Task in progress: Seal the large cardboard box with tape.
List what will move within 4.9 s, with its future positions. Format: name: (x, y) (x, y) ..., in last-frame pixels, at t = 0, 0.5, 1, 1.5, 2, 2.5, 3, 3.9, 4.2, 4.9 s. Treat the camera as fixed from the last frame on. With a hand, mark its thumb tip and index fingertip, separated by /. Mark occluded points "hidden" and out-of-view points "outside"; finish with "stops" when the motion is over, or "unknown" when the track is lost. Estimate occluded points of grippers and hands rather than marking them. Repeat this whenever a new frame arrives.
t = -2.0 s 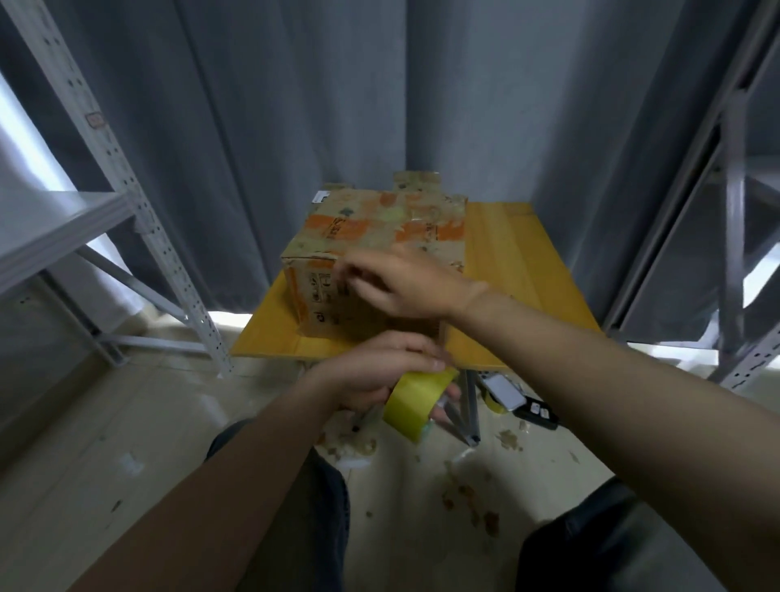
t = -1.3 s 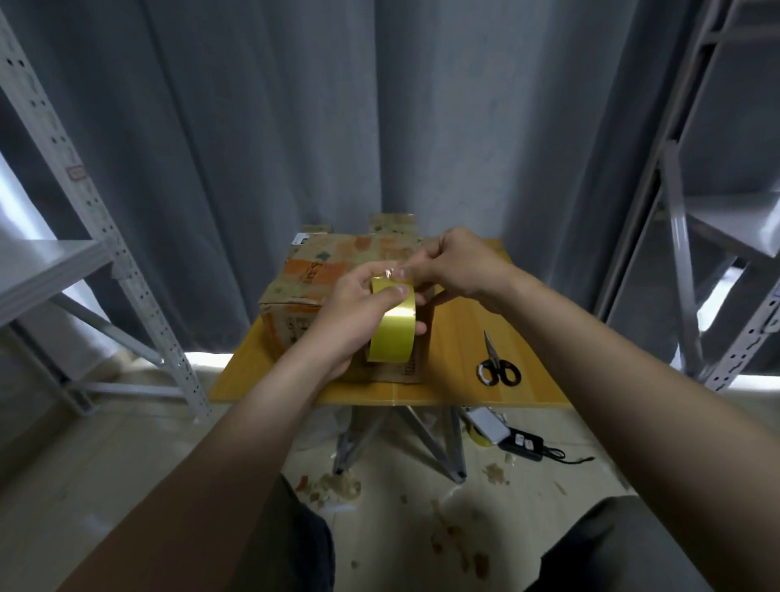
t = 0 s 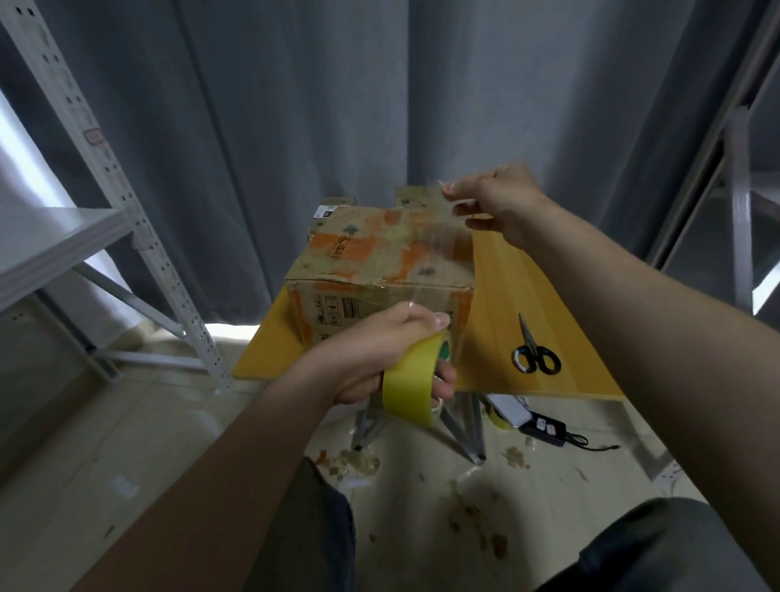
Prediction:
brown and orange cardboard box: (381, 276) (381, 276) (381, 276) (381, 276) (381, 276) (381, 276) (381, 276) (402, 270) (397, 239) (380, 267)
yellow tape roll: (414, 380) (402, 384) (414, 385) (425, 377) (428, 376) (424, 398) (425, 409) (454, 348) (468, 272) (449, 160)
left hand: (444, 321)/(438, 329) (428, 321)/(431, 352) (435, 327)/(441, 353) (441, 328)/(445, 339) (442, 329)/(444, 341) (446, 347)/(444, 372) (443, 346)/(421, 355) (366, 280)/(343, 261) (348, 233)/(352, 232) (409, 201)/(389, 197)
right hand: (438, 190)/(446, 193) (434, 188)/(448, 189) (430, 222)/(440, 222) (386, 239)/(420, 227) (384, 236)/(426, 216) (381, 244)/(414, 249) (447, 254)/(429, 244) (501, 293)/(495, 295) (513, 245)/(483, 247) (443, 202)/(442, 198)

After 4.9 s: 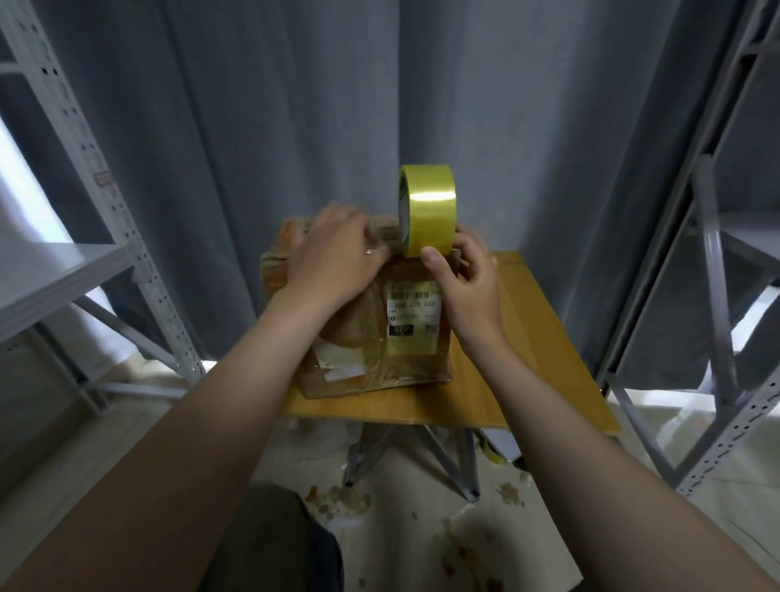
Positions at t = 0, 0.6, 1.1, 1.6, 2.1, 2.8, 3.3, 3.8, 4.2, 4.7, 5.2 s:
brown and orange cardboard box: (366, 305) (367, 303) (362, 304) (362, 302) (362, 304) (357, 297) (378, 317) (366, 331) stops
yellow tape roll: (428, 210) (429, 261) (427, 315) (422, 392) (419, 390) (410, 372) (416, 291) (407, 278) (411, 290) (419, 316) (418, 368)
left hand: (394, 244)/(376, 240) (387, 256)/(391, 240) (397, 255)/(415, 226) (395, 250)/(414, 231) (390, 261)/(401, 218) (313, 321)/(287, 333) (332, 301)/(316, 279) (390, 328)/(371, 294) (394, 326)/(392, 312) (382, 332)/(404, 304) (391, 333)/(398, 285)
right hand: (422, 248)/(423, 242) (419, 256)/(415, 283) (423, 309)/(417, 328) (424, 362)/(427, 401) (410, 362)/(431, 374) (472, 325)/(441, 338) (433, 302)/(416, 292) (407, 292)/(401, 300) (411, 279)/(417, 308) (420, 303)/(404, 324) (420, 347)/(403, 368)

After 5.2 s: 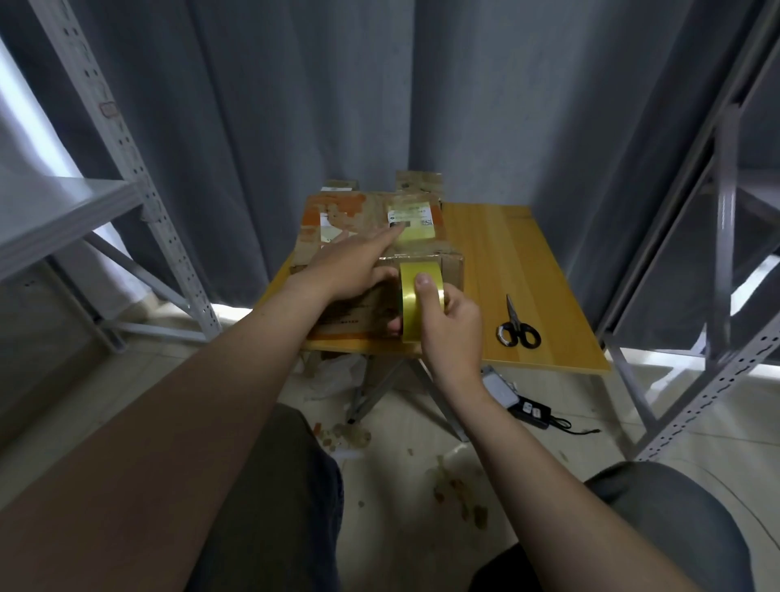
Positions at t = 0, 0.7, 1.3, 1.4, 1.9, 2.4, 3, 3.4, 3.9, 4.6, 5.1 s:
brown and orange cardboard box: (378, 264) (378, 264) (377, 261) (377, 260) (382, 254) (389, 232) stops
yellow tape roll: (422, 300) (416, 348) (416, 350) (416, 350) (424, 305) (441, 165) (435, 133) (438, 136) (444, 247) (430, 315) (432, 314)
left hand: (397, 270)/(406, 224) (393, 271)/(409, 233) (319, 284)/(300, 283) (317, 281)/(303, 285) (299, 237)/(299, 232) (302, 163)/(307, 155) (410, 173)/(361, 162) (411, 188)/(399, 175) (401, 189)/(397, 162) (402, 186)/(416, 169) (320, 270)/(302, 271)
right hand: (425, 277)/(408, 298) (415, 322)/(406, 350) (461, 293)/(430, 311) (458, 292)/(428, 307) (473, 262)/(446, 262) (478, 169)/(454, 164) (421, 178)/(425, 167) (432, 147)/(428, 164) (449, 234)/(435, 253) (423, 294)/(433, 312) (474, 275)/(453, 292)

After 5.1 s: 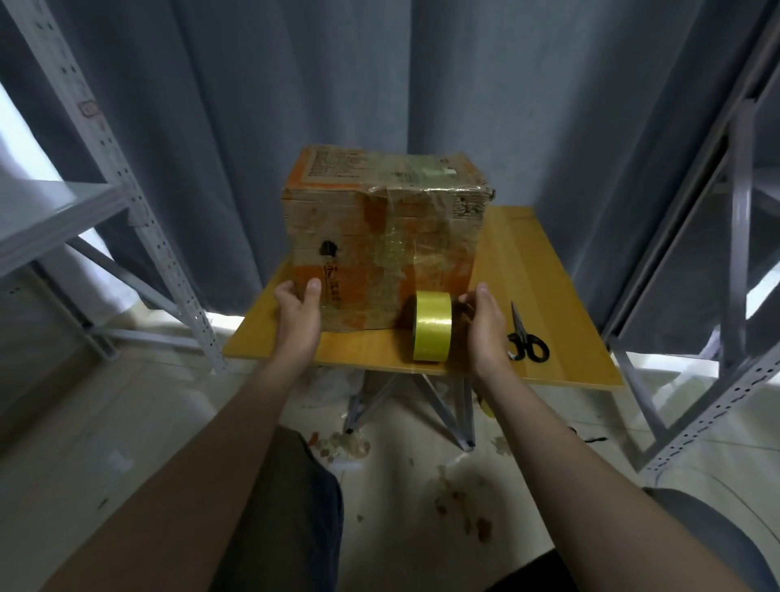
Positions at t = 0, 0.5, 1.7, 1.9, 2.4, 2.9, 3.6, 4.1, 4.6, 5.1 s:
brown and orange cardboard box: (385, 239) (380, 220) (366, 268) (366, 266) (370, 266) (374, 267) stops
yellow tape roll: (433, 326) (428, 282) (419, 217) (427, 260) (429, 317) (421, 358) (403, 403) (406, 402) (414, 404) (415, 403)
left hand: (313, 281)/(294, 280) (298, 254)/(275, 235) (398, 256)/(386, 269) (399, 256)/(402, 249) (397, 270)/(412, 234) (396, 269)/(416, 241) (394, 272)/(416, 246) (384, 328)/(373, 315) (421, 358)/(425, 358) (421, 362)/(429, 363)
right hand: (477, 285)/(455, 303) (479, 269)/(449, 282) (417, 196)/(422, 234) (445, 220)/(425, 256) (433, 291)/(413, 310) (434, 333)/(410, 354) (421, 356)/(399, 393) (428, 367)/(405, 400) (514, 339)/(534, 357) (513, 344)/(529, 357)

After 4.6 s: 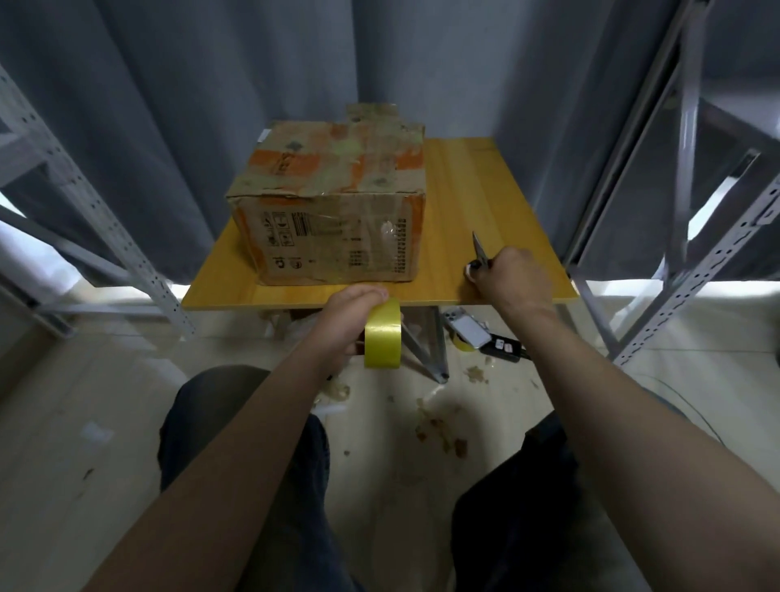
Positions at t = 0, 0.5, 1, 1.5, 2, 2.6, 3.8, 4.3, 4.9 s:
yellow tape roll: (383, 334) (383, 333) (378, 338) (380, 337) (375, 341) (387, 367) (393, 360) (399, 379) (386, 303)
black-handled scissors: (481, 260) (476, 254) (456, 307) (416, 280) (419, 286) (431, 217) hidden (470, 274) (470, 274)
left hand: (385, 289)/(389, 289) (385, 292)/(393, 294) (381, 293)/(390, 299) (381, 294)/(389, 300) (383, 298)/(387, 302) (409, 328)/(408, 332) (414, 309)/(416, 320) (421, 320)/(425, 340) (377, 242)/(399, 253)
right hand: (475, 264)/(494, 279) (473, 267)/(489, 278) (454, 333)/(453, 324) (420, 299)/(427, 295) (421, 308)/(434, 300) (413, 238)/(433, 224) (301, 199)/(296, 192) (323, 293)/(319, 292) (371, 225)/(373, 222)

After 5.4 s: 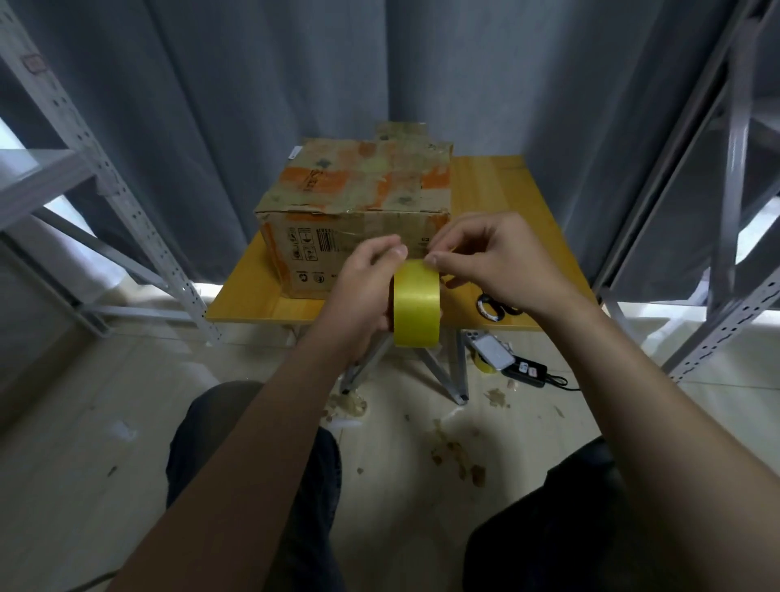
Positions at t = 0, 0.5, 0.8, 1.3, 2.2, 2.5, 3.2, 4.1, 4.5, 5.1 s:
brown and orange cardboard box: (357, 216) (357, 216) (357, 216) (367, 214) (366, 226) (366, 226) (380, 238) (345, 156) (349, 195) (354, 207)
yellow tape roll: (417, 304) (535, 234) (519, 239) (499, 246) stops
left hand: (406, 250)/(407, 237) (522, 201)/(531, 192) (546, 159)/(528, 159) (359, 142)/(358, 142) (375, 158)/(377, 157) (382, 142)/(375, 150) (381, 137)/(364, 154) (251, 23)/(252, 31) (261, 117)/(248, 112) (338, 92)/(333, 113)
right hand: (429, 260)/(435, 262) (536, 208)/(576, 155) (533, 202)/(566, 146) (416, 134)/(426, 123) (376, 156)/(387, 144) (392, 140)/(414, 134) (424, 127)/(428, 129) (434, 34)/(449, 70) (372, 73)/(409, 72) (376, 105)/(395, 99)

